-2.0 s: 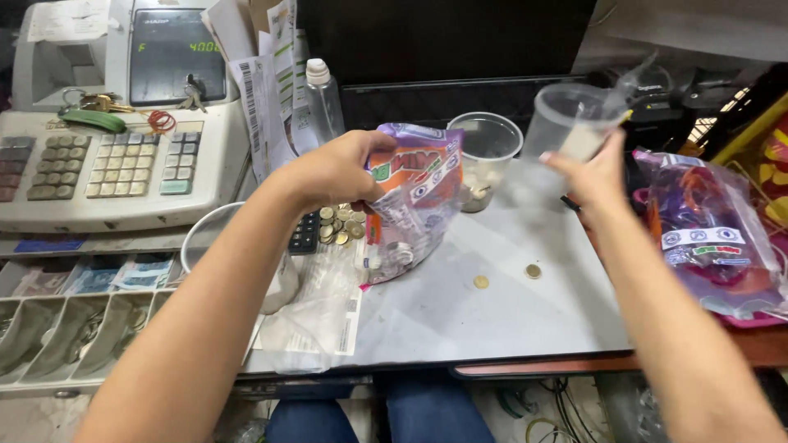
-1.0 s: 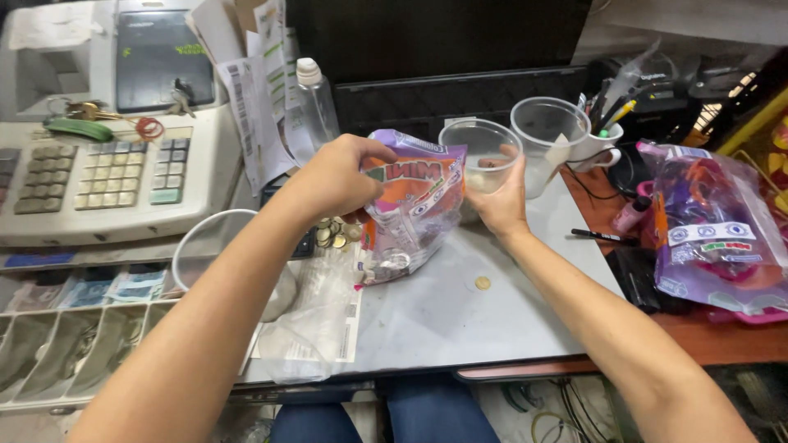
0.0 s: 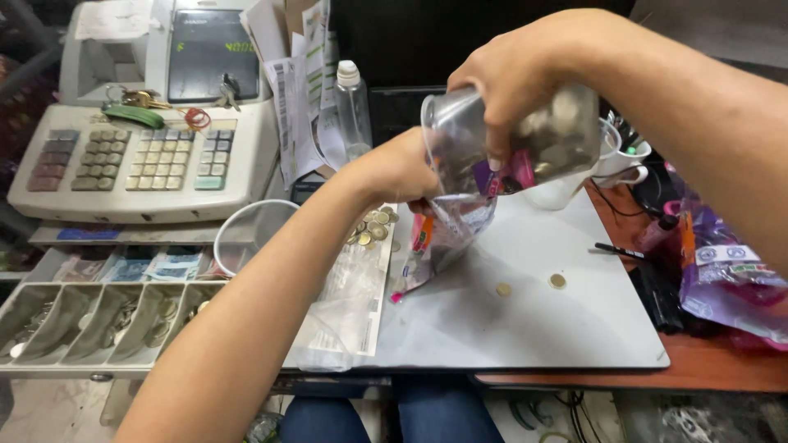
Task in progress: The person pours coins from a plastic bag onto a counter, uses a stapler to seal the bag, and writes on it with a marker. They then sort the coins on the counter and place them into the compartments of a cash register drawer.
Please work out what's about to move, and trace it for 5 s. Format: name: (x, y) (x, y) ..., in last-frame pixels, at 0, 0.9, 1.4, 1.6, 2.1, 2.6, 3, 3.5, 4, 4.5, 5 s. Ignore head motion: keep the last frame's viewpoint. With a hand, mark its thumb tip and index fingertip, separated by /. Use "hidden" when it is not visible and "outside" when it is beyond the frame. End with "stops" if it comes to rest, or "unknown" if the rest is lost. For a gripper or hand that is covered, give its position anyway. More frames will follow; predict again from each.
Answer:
purple and orange candy bag of coins: (446, 231) (435, 217) (433, 215) (433, 215) (432, 216) (427, 212) (433, 208) (436, 196) (431, 191) (427, 207) (434, 206)
clear plastic tub with pink label: (515, 138) (595, 23) (582, 97) (572, 92) (558, 100) (539, 136) stops
clear plastic tub with black writing: (256, 244) (256, 244) (256, 244) (256, 244) (256, 244) (256, 244) (256, 244) (256, 244) (256, 244) (256, 244) (276, 238)
left hand: (431, 193)/(460, 173) (422, 209)/(434, 164) (412, 207)/(426, 166) (412, 202)/(428, 165) (411, 201)/(431, 163) (398, 194)/(434, 177) (408, 188)/(421, 168) (416, 188)/(428, 178) (398, 186)/(414, 171) (404, 176)/(413, 164) (414, 180)/(422, 175)
right hand: (505, 163)/(474, 120) (565, 64)/outside (573, 124)/(622, 72) (540, 130)/(567, 94) (560, 134)/(538, 125) (512, 96)/(516, 92) (302, 287)/(309, 227) (267, 252)/(279, 256) (253, 298)/(255, 276) (500, 222)/(499, 202) (295, 288)/(300, 227)

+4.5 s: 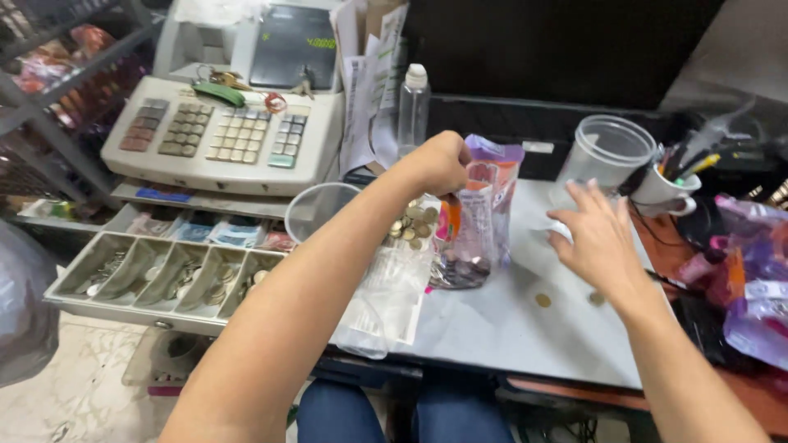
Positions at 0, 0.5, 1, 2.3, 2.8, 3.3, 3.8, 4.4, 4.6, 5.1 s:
purple and orange candy bag of coins: (478, 215) (488, 215) (490, 212) (475, 239) (472, 232) (481, 213) (478, 232) (476, 248) (483, 234) (489, 205)
clear plastic tub with black writing: (325, 221) (336, 225) (380, 263) (542, 141) (542, 136) (654, 78) (645, 113) stops
left hand: (461, 183)/(469, 173) (473, 187)/(479, 184) (453, 193)/(467, 187) (508, 205)/(504, 185) (454, 201)/(485, 186) (475, 204)/(487, 175) (487, 201)/(485, 153) (502, 172)/(508, 174) (479, 159)/(482, 160) (426, 143)/(421, 144)
right hand: (550, 239)/(551, 219) (342, 276)/(354, 219) (376, 287)/(396, 216) (521, 159)/(506, 141) (519, 151)/(508, 126) (622, 97)/(702, 40) (551, 177)/(547, 160) (504, 242)/(503, 242) (509, 270)/(530, 251) (565, 169)/(556, 166)

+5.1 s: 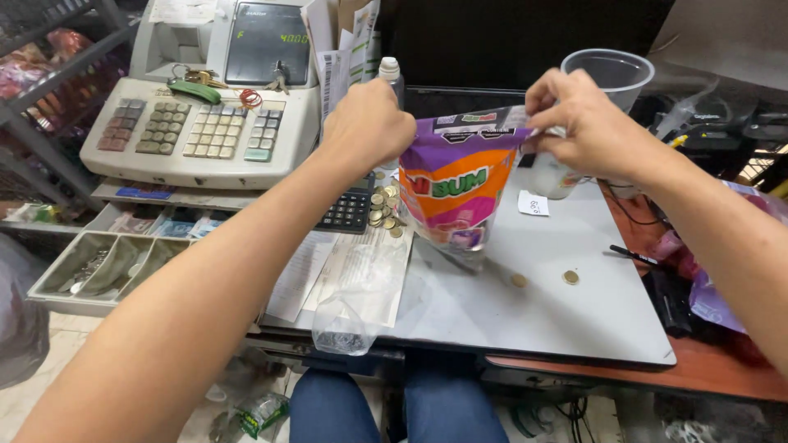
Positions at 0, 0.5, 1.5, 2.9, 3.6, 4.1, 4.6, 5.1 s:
purple and orange candy bag of coins: (456, 185) (459, 205) (464, 201) (466, 235) (477, 243) stops
black stapler: (669, 303) (669, 303) (669, 303) (669, 303) (669, 303) (658, 280) (645, 255) (550, 254)
left hand: (390, 126)/(387, 128) (428, 180)/(428, 201) (428, 193)/(432, 191) (458, 222)/(458, 217) (483, 253)/(480, 234) (476, 238)/(473, 239) (468, 244)/(468, 246) (478, 244)/(481, 237)
right hand: (526, 147)/(517, 144) (517, 155)/(507, 150) (485, 198)/(489, 213) (503, 218)/(509, 206) (507, 220)/(504, 227) (650, 286)/(665, 271) (639, 249)/(650, 225) (547, 272)/(544, 239)

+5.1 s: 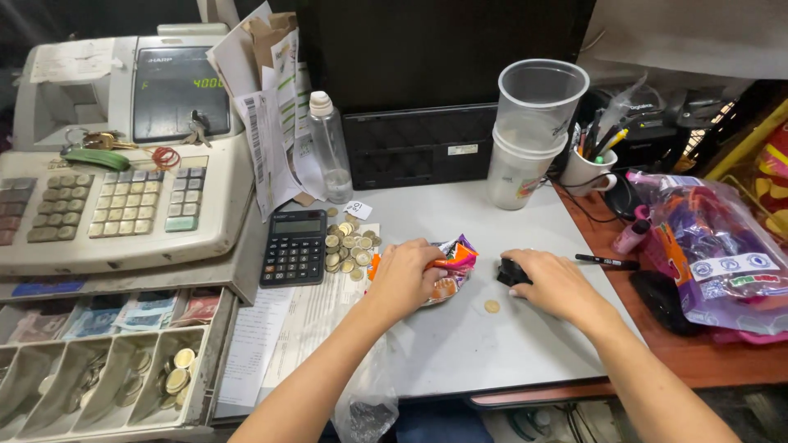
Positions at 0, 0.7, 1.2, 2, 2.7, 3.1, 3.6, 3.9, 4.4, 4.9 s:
purple and orange candy bag of coins: (441, 271) (436, 273) (431, 277) (424, 268) (420, 276) (416, 279) (415, 278) (407, 278) stops
black stapler: (515, 272) (482, 225) (463, 236) (457, 236) (443, 233) (421, 234) (423, 235) (415, 238) (399, 241) (405, 249)
left hand: (440, 275)/(443, 267) (447, 267)/(450, 265) (440, 263)/(437, 260) (450, 292)/(427, 246) (416, 281)/(406, 269) (413, 280)/(406, 255) (426, 293)/(403, 258) (391, 288)/(390, 269) (386, 277)/(386, 276) (392, 275)/(385, 276)
right hand: (514, 291)/(506, 256) (486, 208)/(492, 185) (453, 230)/(469, 193) (441, 223)/(464, 204) (426, 215)/(443, 209) (406, 218)/(421, 214) (409, 209)/(422, 217) (401, 208)/(413, 214) (384, 224)/(400, 217) (389, 257)/(408, 214)

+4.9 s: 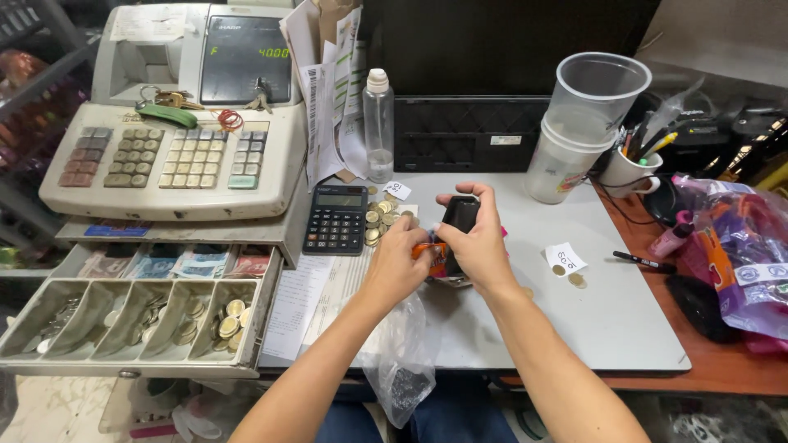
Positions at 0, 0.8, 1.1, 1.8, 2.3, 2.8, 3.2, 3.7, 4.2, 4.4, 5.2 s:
purple and orange candy bag of coins: (443, 258) (449, 257) (451, 256) (470, 252) (468, 254) (460, 256) (460, 256) (460, 256) (460, 256) (460, 256) (467, 264)
black stapler: (458, 221) (456, 220) (455, 217) (450, 214) (442, 219) (500, 214) (506, 223) stops
black marker: (642, 260) (642, 260) (642, 260) (642, 260) (642, 260) (642, 260) (642, 260) (635, 256) (572, 282) (556, 281) (593, 228)
black marker cap: (666, 267) (666, 267) (666, 267) (666, 267) (666, 267) (666, 267) (666, 267) (586, 284) (505, 302) (486, 314) (458, 251)
small clear plastic bag: (398, 362) (398, 362) (398, 362) (398, 362) (398, 362) (381, 372) (345, 289) (327, 293) stops
left hand: (433, 251)/(426, 252) (447, 270)/(430, 241) (450, 269)/(429, 237) (422, 241)/(424, 238) (422, 265)/(412, 245) (401, 383)/(412, 331) (345, 284)/(343, 252) (405, 273)/(406, 251) (524, 316)/(511, 289) (513, 329)/(478, 324) (462, 272)/(455, 249)
right hand: (437, 231)/(458, 192) (439, 204)/(451, 207) (440, 201)/(452, 202) (431, 197)/(449, 194) (426, 199)/(437, 205) (484, 227)/(486, 206) (516, 209)/(512, 186) (657, 272)/(639, 265) (537, 299)/(543, 278) (529, 294)/(528, 284) (581, 231)/(589, 227)

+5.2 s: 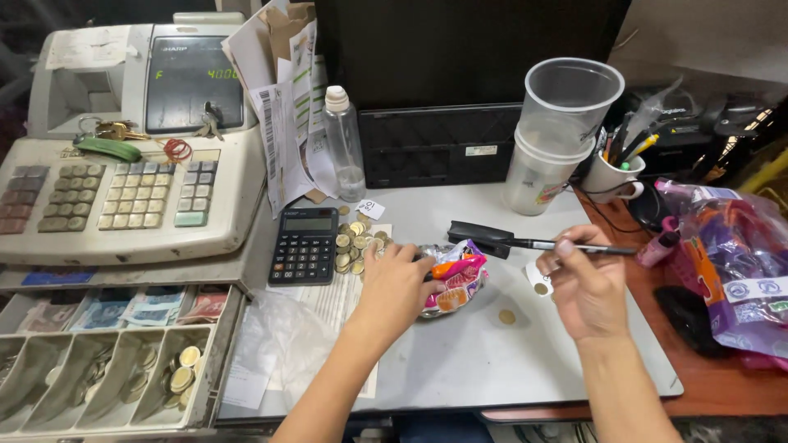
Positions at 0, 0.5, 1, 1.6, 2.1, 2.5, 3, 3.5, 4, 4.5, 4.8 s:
purple and orange candy bag of coins: (446, 279) (441, 268) (431, 270) stops
black marker: (569, 246) (544, 220) (494, 247) (484, 257) (485, 257) (489, 255) (488, 253) (492, 250) (495, 249) stops
black marker cap: (436, 267) (421, 232) (405, 232) stops
left hand: (440, 289)/(432, 265) (439, 226)/(436, 240) (425, 220)/(415, 245) (426, 219)/(419, 245) (425, 218)/(416, 245) (426, 219)/(414, 246) (426, 219)/(415, 246) (426, 219)/(413, 246) (425, 218)/(415, 246) (426, 219)/(417, 246) (426, 225)/(426, 241)
right hand: (559, 244)/(568, 240) (548, 223)/(530, 207) (471, 258)/(472, 250) (461, 266)/(464, 262) (461, 264)/(463, 262) (466, 265)/(472, 267) (463, 261)/(468, 261) (465, 257)/(471, 259) (469, 255)/(474, 257) stops

